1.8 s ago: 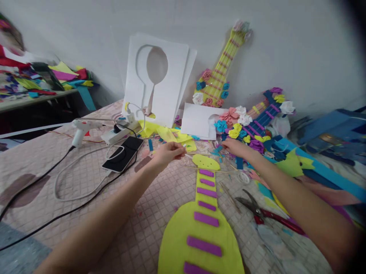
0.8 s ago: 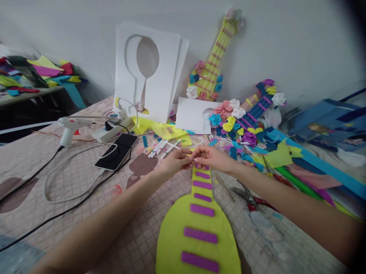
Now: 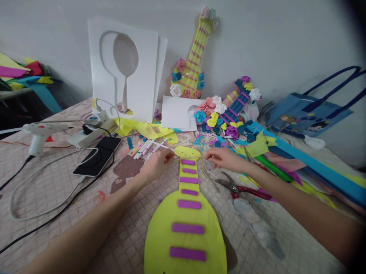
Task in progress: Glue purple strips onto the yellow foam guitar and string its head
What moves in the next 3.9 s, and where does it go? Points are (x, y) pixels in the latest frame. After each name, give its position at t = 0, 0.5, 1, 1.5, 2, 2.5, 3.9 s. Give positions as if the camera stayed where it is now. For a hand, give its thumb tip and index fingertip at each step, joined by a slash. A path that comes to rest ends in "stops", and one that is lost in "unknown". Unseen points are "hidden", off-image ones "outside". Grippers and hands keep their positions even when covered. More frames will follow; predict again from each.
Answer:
right hand: (210, 161)/(208, 162) (231, 162)/(230, 164) (249, 190)/(245, 175) (245, 225)/(245, 187) (249, 207)/(244, 186) (214, 147)/(217, 136) (213, 141)/(212, 137)

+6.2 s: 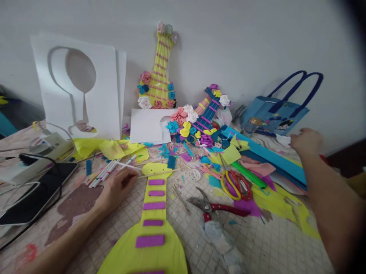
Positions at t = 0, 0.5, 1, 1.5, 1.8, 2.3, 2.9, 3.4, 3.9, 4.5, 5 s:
bunch of white and pink scraps: hidden hidden hidden hidden hidden hidden hidden (200, 150) (192, 151) (199, 141) (207, 133)
left hand: (136, 179)/(138, 177) (135, 180)/(138, 179) (135, 179)/(138, 179) (135, 179)/(137, 181) (134, 179)/(136, 180) (131, 178)/(136, 173) (138, 189)/(145, 184) (140, 190)/(147, 185) (142, 189)/(148, 186) stops

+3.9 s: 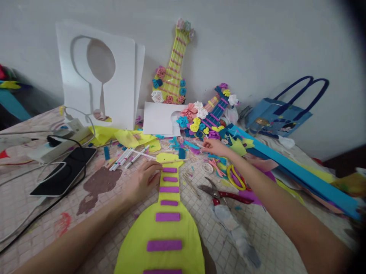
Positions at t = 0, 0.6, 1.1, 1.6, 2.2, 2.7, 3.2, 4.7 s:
jagged yellow-green foam scrap: (241, 145) (241, 145) (241, 145) (241, 145) (241, 145) (241, 145) (241, 145) (259, 141)
bunch of white and pink scraps: (200, 145) (207, 136) (216, 128) (214, 132) (211, 146) (269, 122) hidden hidden
right hand: (202, 149)/(203, 148) (207, 141)/(208, 138) (215, 137)/(213, 136) (215, 139)/(212, 139) (211, 147)/(213, 145) (247, 126)/(246, 123) (284, 127)/(284, 129) (306, 129)/(307, 128)

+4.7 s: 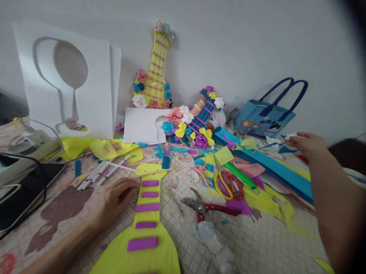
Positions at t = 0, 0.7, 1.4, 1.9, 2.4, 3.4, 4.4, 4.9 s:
jagged yellow-green foam scrap: (247, 144) (249, 145) (254, 139) (251, 143) hidden hidden hidden hidden
white strip with blue scraps: (288, 142) (288, 111) (338, 103) hidden hidden (289, 161) stops
right hand: (290, 131)/(291, 130) (294, 109)/(294, 106) (333, 103)/(343, 96) (249, 143)/(249, 143) unknown

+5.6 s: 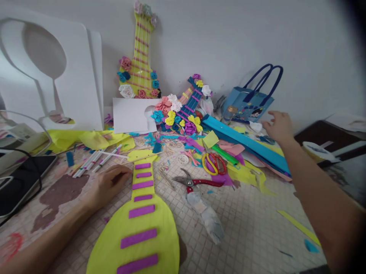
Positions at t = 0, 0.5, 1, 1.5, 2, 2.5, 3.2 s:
red pruning shears with wrapped handle: (193, 190) (193, 190) (193, 190) (193, 190) (204, 175) (203, 165) (202, 165)
thin wooden stick: (144, 158) (144, 159) (143, 161) (141, 163) (141, 182) hidden hidden
left hand: (130, 176)/(133, 174) (129, 176)/(133, 174) (126, 175)/(131, 173) (126, 179)/(132, 177) (130, 187)/(137, 184) (165, 214)/(157, 212) (164, 159)/(168, 159)
right hand: (261, 121)/(262, 118) (225, 159)/(221, 157) (206, 163)/(206, 162) (200, 216)/(197, 180) (215, 181)/(204, 175) (202, 182)/(199, 169) (200, 187)/(196, 178)

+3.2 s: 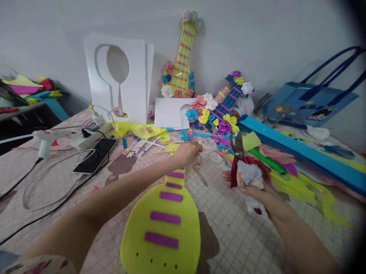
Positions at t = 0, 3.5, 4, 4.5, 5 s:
red pruning shears with wrapped handle: (241, 164) hidden (230, 177) (221, 172) (219, 177)
left hand: (198, 154)/(200, 154) (196, 157)/(198, 159) (204, 160)/(201, 159) (200, 156)/(195, 159) (202, 159)/(196, 162)

